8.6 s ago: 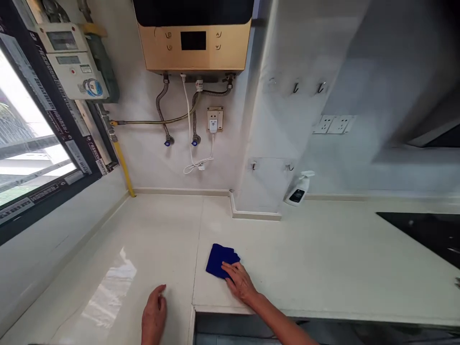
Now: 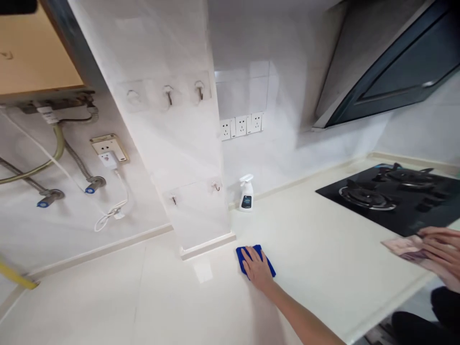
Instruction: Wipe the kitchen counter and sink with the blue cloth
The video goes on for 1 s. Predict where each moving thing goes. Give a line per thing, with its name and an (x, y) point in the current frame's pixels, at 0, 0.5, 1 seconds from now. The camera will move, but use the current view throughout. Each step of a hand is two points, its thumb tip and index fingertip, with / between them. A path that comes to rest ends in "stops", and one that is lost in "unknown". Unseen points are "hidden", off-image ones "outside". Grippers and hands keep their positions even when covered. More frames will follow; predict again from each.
blue cloth: (254, 261) (267, 337) (304, 322)
right hand: (245, 261)/(241, 250) outside/(245, 324) (290, 316)/(290, 295)

